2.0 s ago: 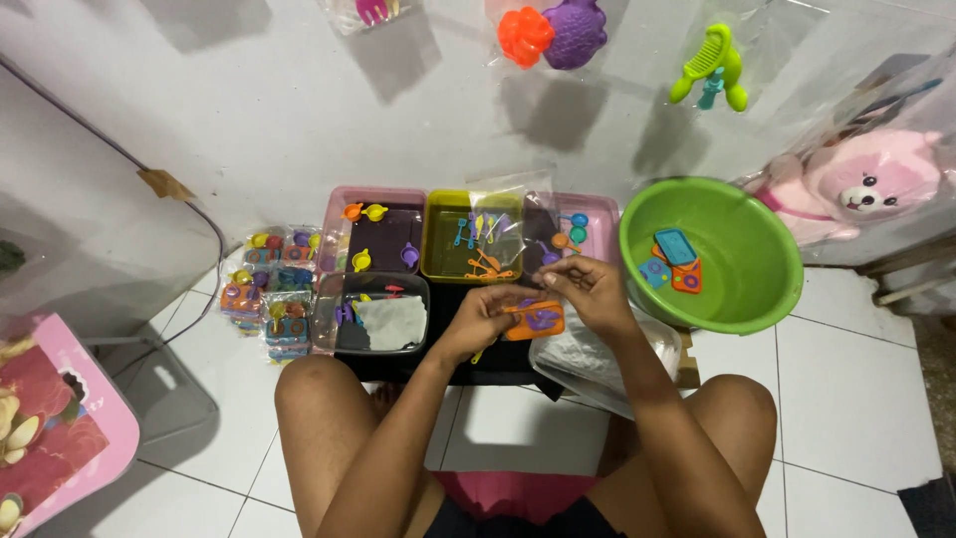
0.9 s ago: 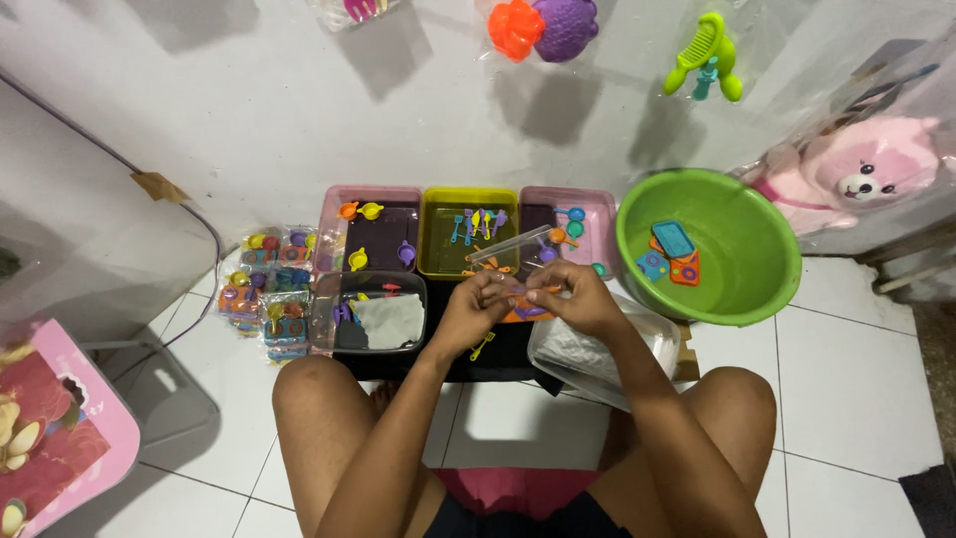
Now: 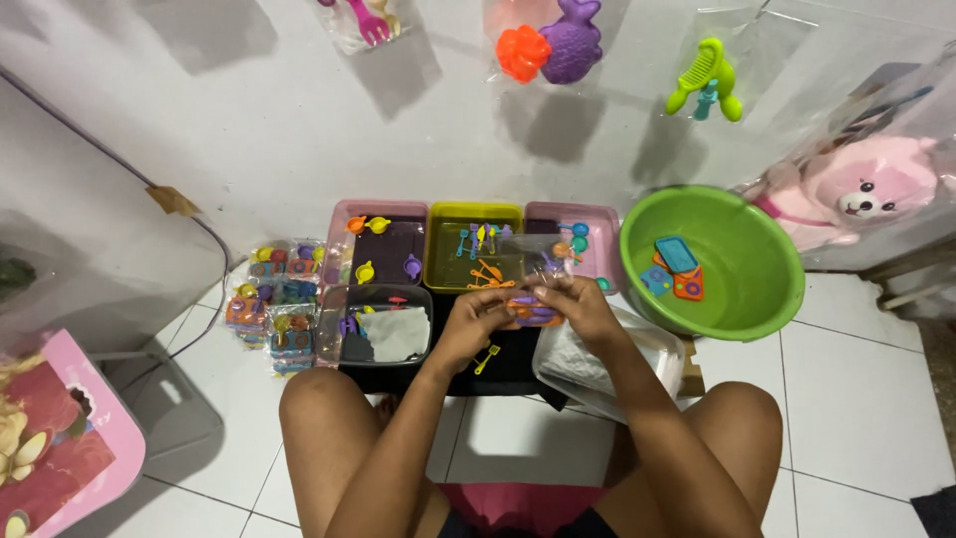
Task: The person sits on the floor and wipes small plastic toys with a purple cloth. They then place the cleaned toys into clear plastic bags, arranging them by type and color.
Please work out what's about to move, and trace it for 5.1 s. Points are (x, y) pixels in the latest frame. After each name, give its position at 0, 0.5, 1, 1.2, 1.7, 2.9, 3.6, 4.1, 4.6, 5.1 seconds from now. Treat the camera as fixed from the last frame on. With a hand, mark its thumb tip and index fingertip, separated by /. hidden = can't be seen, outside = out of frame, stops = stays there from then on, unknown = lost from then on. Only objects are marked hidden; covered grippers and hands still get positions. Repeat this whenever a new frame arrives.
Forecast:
right hand: (534, 292)/(533, 295) (538, 287)/(536, 296) (531, 297)/(528, 291) (535, 297)/(535, 292) (534, 296)/(530, 291) (532, 291)/(529, 288) (532, 287)/(530, 289) (519, 295)/(518, 285) (544, 281)/(537, 271) (540, 292)/(539, 287)

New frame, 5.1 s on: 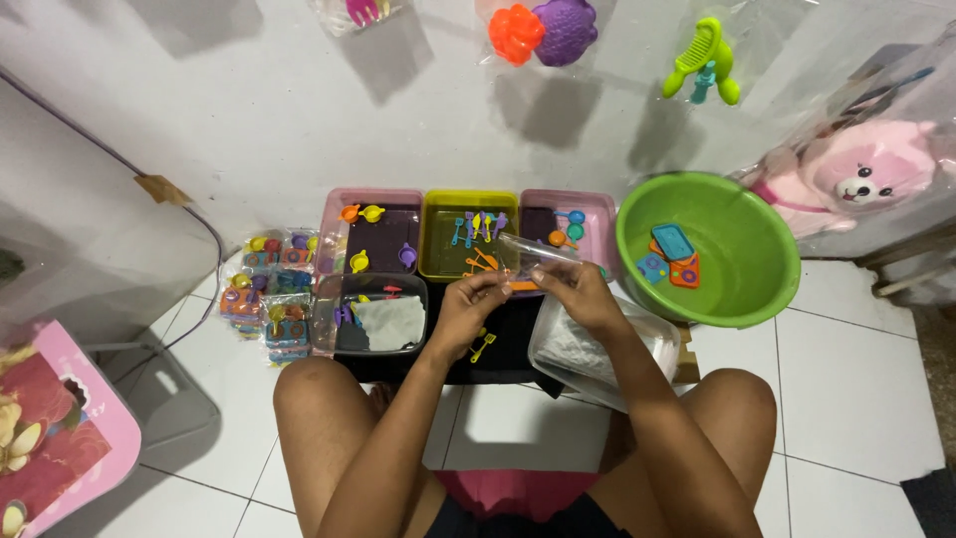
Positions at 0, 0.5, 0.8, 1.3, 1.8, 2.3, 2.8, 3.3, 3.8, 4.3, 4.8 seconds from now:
clear plastic bag with orange toy stove and purple utensils: (532, 267) (531, 268) (531, 265) (532, 275) (491, 286) (427, 248) (452, 260) (502, 267) (537, 295) (529, 305) (523, 320)
yellow toy utensil set: (482, 345) (482, 345) (482, 345) (482, 345) (482, 345) (450, 346) (452, 353) (566, 254) (574, 263) (583, 238) (554, 262)
left hand: (510, 293)/(508, 276) (509, 284)/(512, 269) (508, 285)/(510, 272) (508, 285)/(508, 274) (474, 260)/(491, 246) (411, 246)/(428, 229) (424, 239)/(446, 223) (479, 255)/(501, 237) (530, 282)/(548, 282) (523, 296)/(535, 295) (526, 302)/(540, 297)
right hand: (537, 280)/(536, 274) (533, 292)/(531, 281) (531, 285)/(529, 279) (535, 272)/(527, 267) (506, 308)/(499, 302) (455, 371)/(439, 340) (466, 357)/(457, 351) (586, 254)/(571, 244) (579, 244)/(571, 244) (614, 242)/(594, 228) (577, 262)/(555, 257)

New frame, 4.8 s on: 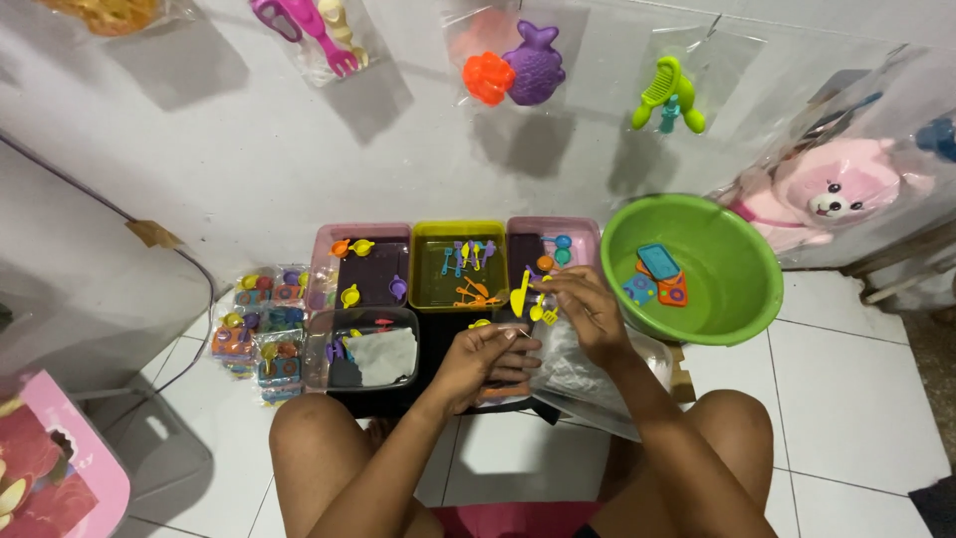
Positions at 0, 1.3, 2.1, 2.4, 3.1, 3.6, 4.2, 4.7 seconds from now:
clear plastic bag with orange toy stove and purple utensils: (511, 353) (515, 346) (535, 332) (538, 328) (513, 309) (529, 319) (527, 299) (518, 287)
yellow toy utensil set: (535, 299) (525, 323) (551, 302) (529, 349) (515, 323) (527, 337) (519, 320) (514, 319)
left hand: (513, 335)/(527, 329) (509, 333)/(521, 328) (523, 377)/(542, 358) (522, 374)/(533, 360) (516, 356)/(523, 350) (519, 371)/(518, 375) (520, 350)/(524, 337) (507, 344)/(511, 332)
right hand: (560, 294)/(539, 290) (524, 322)/(518, 284) (560, 289)/(547, 277) (559, 287)/(541, 275) (532, 328)/(531, 308) (511, 345)/(511, 323) (523, 314)/(523, 305) (528, 305)/(530, 302)

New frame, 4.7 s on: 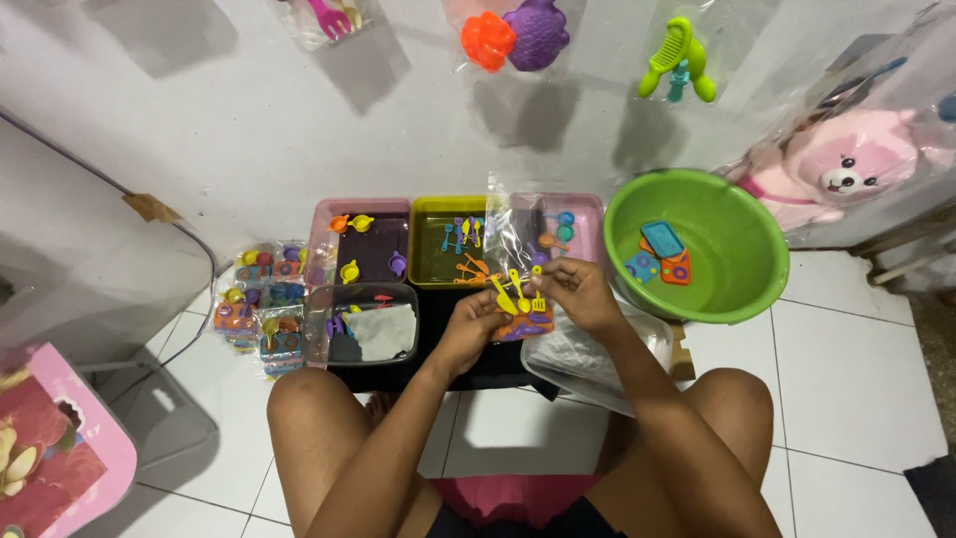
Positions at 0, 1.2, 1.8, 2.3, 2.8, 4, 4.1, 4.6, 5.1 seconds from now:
clear plastic bag with orange toy stove and purple utensils: (521, 262) (534, 258) (537, 267) (544, 267) (544, 269) (536, 286) (536, 287) (545, 287) (545, 285)
yellow toy utensil set: (517, 293) (521, 292) (529, 297) (527, 303) (529, 299) (525, 303) (525, 305) (536, 298) (532, 297)
left hand: (510, 319)/(513, 307) (501, 293)/(510, 283) (503, 296)/(512, 290) (502, 297)/(512, 294) (507, 297)/(512, 292) (497, 294)/(505, 289) (499, 293)/(508, 286) (516, 308)/(518, 298) (516, 306)/(515, 290)
right hand: (531, 279)/(533, 277) (541, 288)/(541, 272) (546, 275)/(546, 259) (548, 273)/(550, 268) (549, 272)/(549, 261) (547, 281)/(546, 263) (546, 282)/(547, 268) (549, 269)/(552, 257) (553, 269)/(558, 254)

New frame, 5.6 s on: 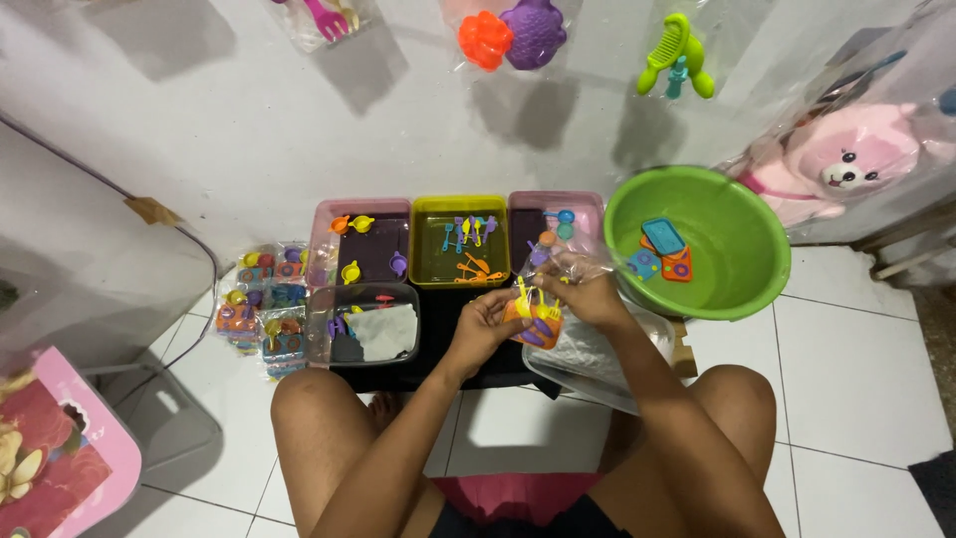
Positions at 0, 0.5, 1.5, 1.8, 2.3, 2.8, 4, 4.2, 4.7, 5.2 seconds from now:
clear plastic bag with orange toy stove and purple utensils: (553, 291) (542, 281) (531, 277) (541, 290) (543, 289) (511, 289) (407, 270) (417, 281) (485, 306) (512, 322)
yellow toy utensil set: (535, 303) (523, 294) (520, 310) (527, 320) (526, 333) hidden hidden hidden hidden hidden
yellow toy teapot: hidden hidden hidden hidden (484, 300) (484, 300) (473, 316) (486, 309) (562, 240) (536, 282)
left hand: (534, 327)/(524, 295) (506, 301)/(506, 287) (504, 297)/(506, 289) (524, 308)/(527, 295) (524, 319)/(533, 310) (534, 323)/(492, 269) (390, 265)/(410, 254) (397, 265)/(418, 255) (476, 294)/(493, 289) (514, 314)/(529, 312)
right hand: (536, 284)/(541, 274) (540, 285)/(543, 278) (544, 274)/(547, 270) (557, 264)/(557, 260) (564, 259)/(557, 253) (500, 280)/(497, 270) (473, 325)/(479, 322) (481, 324)/(489, 314) (564, 255)/(561, 249) (531, 296)/(538, 291)

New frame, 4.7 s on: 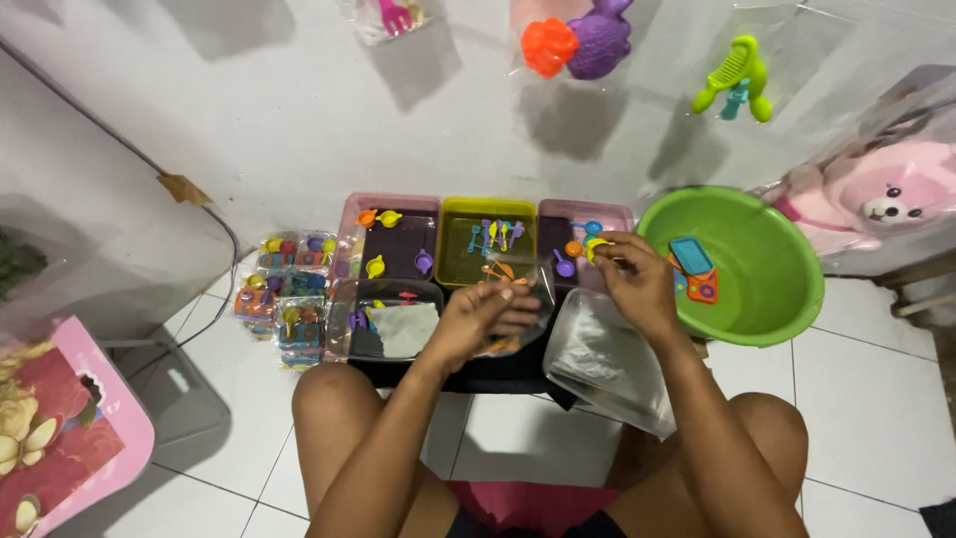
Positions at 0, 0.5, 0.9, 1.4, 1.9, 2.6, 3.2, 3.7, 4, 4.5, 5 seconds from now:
clear plastic bag with orange toy stove and purple utensils: (515, 306) (541, 324) (540, 327) (535, 327) (537, 311) (555, 306) (521, 262) (500, 241) (517, 257) (551, 332) (570, 330)
yellow toy utensil set: hidden hidden hidden hidden hidden hidden (506, 294) (489, 292) (497, 299) (521, 351) (538, 353)
yellow toy teapot: (596, 247) (569, 286) (559, 308) (557, 313) (553, 302) (546, 319) (529, 278) (518, 277) (523, 293) (546, 356) (559, 358)
teal toy frying pan: (610, 280) (610, 280) (610, 280) (610, 280) hidden hidden hidden hidden (589, 261) (641, 232) (619, 278)
left hand: (508, 294)/(524, 290) (542, 317)/(555, 316) (538, 317)/(551, 313) (532, 313)/(546, 309) (531, 299)/(540, 285) (536, 340)/(542, 314) (518, 302)/(517, 275) (504, 300)/(502, 257) (510, 308)/(511, 266) (527, 361)/(548, 336) (541, 361)/(566, 334)
right hand: (596, 262)/(595, 255) (565, 300)/(572, 296) (565, 306)/(569, 300) (562, 309)/(563, 303) (561, 304)/(564, 298) (574, 294)/(575, 290) (599, 257)/(593, 264) (588, 283)/(601, 275) (596, 269)/(602, 269) (658, 224)/(659, 219) (621, 268)/(618, 258)

